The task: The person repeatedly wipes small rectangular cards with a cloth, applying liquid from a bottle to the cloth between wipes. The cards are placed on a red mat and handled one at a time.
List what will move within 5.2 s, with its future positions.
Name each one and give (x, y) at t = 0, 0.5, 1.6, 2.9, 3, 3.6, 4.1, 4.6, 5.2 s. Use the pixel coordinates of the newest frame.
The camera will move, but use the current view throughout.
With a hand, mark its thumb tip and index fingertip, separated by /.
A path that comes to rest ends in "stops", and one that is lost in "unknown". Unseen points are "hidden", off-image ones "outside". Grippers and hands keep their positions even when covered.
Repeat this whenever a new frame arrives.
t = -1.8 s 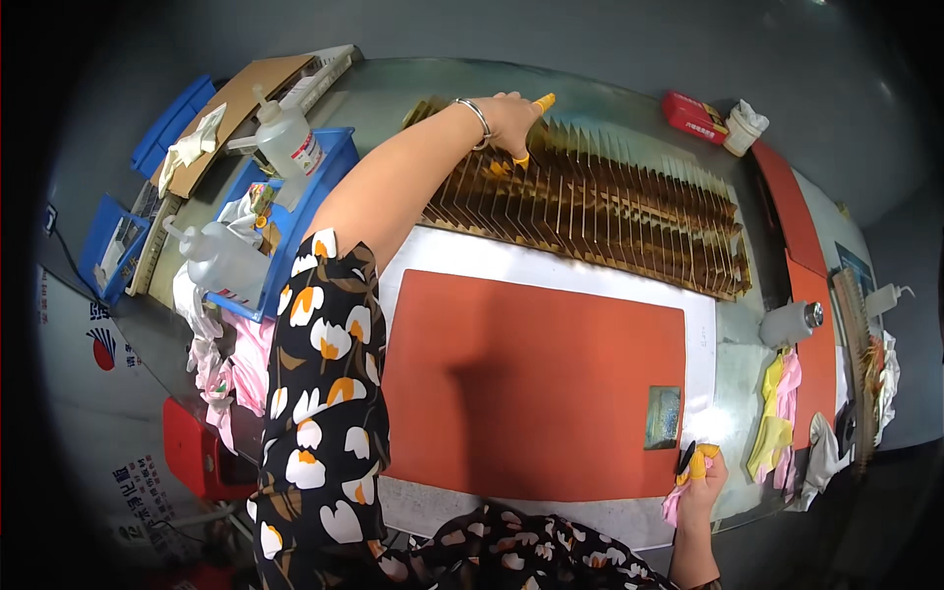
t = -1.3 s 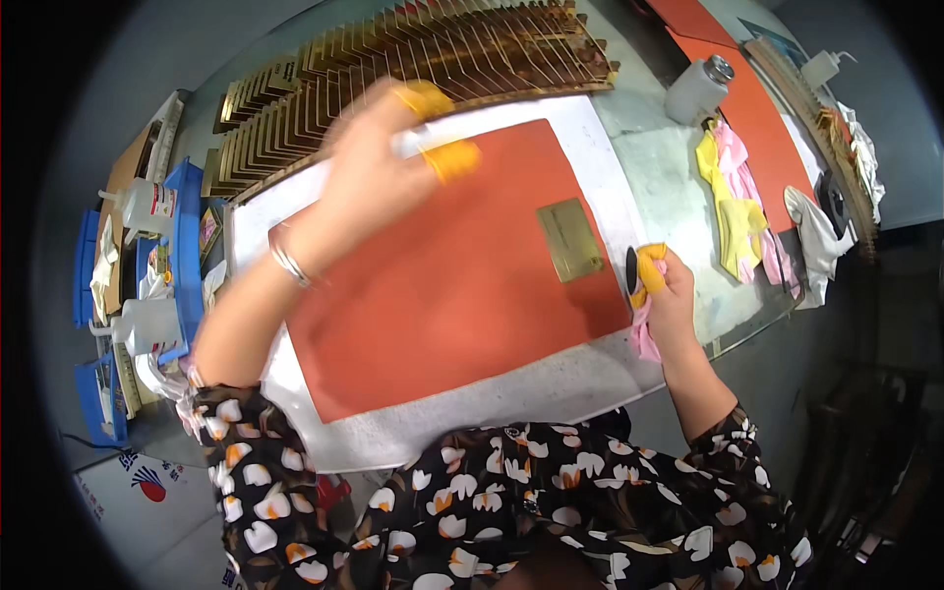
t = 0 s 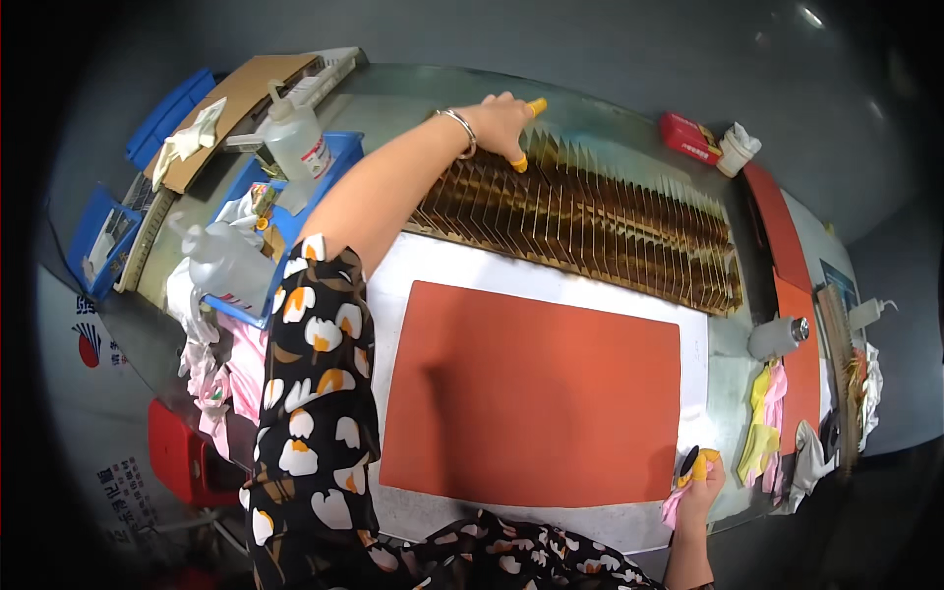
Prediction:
shiny gold metal card: hidden hidden hidden hidden hidden (529, 420) (508, 416) (508, 416) (519, 444)
shiny gold metal card: hidden hidden hidden hidden hidden (517, 430) (469, 431) (456, 442) (456, 442)
shiny gold metal card: hidden hidden hidden (644, 423) (629, 424) (499, 424) (450, 427) (466, 343) (447, 356)
left hand: (515, 164)/(531, 107) (508, 162)/(524, 107) (460, 150)/(477, 121) (620, 453)/(651, 372) (603, 455)/(641, 373) (499, 459)/(513, 368) (463, 462)/(467, 373) (479, 387)/(460, 298) (487, 465)/(518, 393)
right hand: (702, 455)/(695, 460) (702, 456)/(696, 459) (699, 460)/(694, 462) (716, 446)/(706, 456) (715, 447)/(705, 455) (713, 448)/(703, 451) (718, 447)/(703, 449) (716, 446)/(703, 446) (684, 457)/(669, 460)

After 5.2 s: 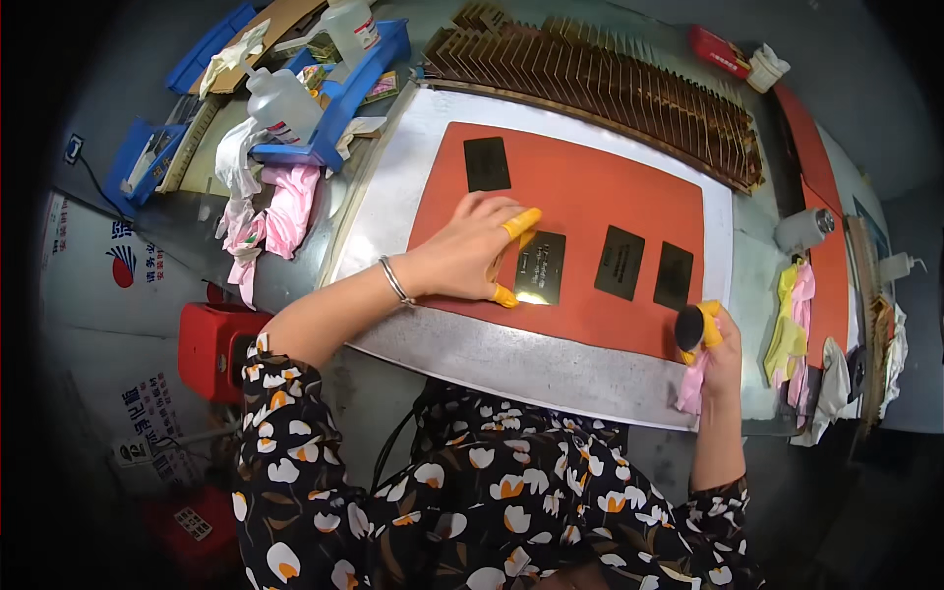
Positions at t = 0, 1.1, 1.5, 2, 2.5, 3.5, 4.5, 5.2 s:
pink cloth with round black pad: (690, 355) (367, 162) (342, 77) (329, 76) (326, 73) (562, 171) (496, 147) (506, 154)
clear squeeze bottle with bent spout: (285, 106) (285, 106) (298, 103) (303, 101) (302, 99) (291, 110) stops
shiny gold metal card: (540, 267) (513, 259) stops
left hand: (507, 298)/(541, 216) (346, 164)/(324, 131) (321, 112)/(277, 103) (321, 114)/(291, 106) (318, 117)/(291, 106) (499, 205)/(486, 144) (410, 175)/(412, 147) (411, 179)/(414, 152)
right hand: (710, 312)/(694, 316) (330, 125)/(328, 132) (328, 35)/(313, 35) (319, 37)/(303, 35) (317, 40)/(302, 36) (558, 164)/(564, 170) (496, 153)/(490, 150) (510, 155)/(507, 151)

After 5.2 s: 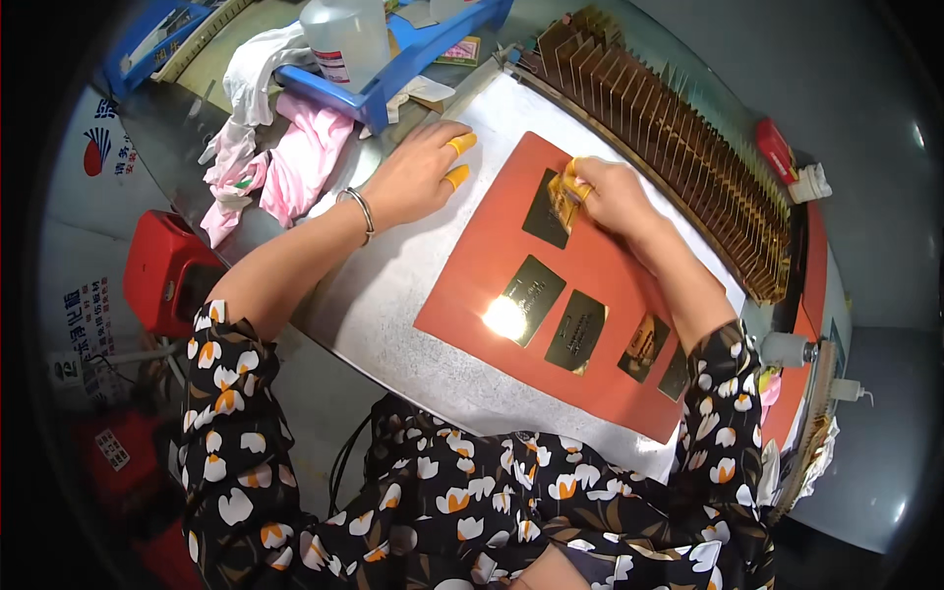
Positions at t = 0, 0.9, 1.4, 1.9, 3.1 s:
pink cloth with round black pad: (568, 189) (545, 212) (526, 292) (517, 306) (540, 274)
left hand: (455, 176)/(470, 146) outside outside outside (359, 264)/(366, 234)
right hand: (572, 192)/(570, 187) (562, 205)/(558, 196) (532, 282)/(531, 277) (524, 289)/(524, 286) (529, 284)/(528, 278)

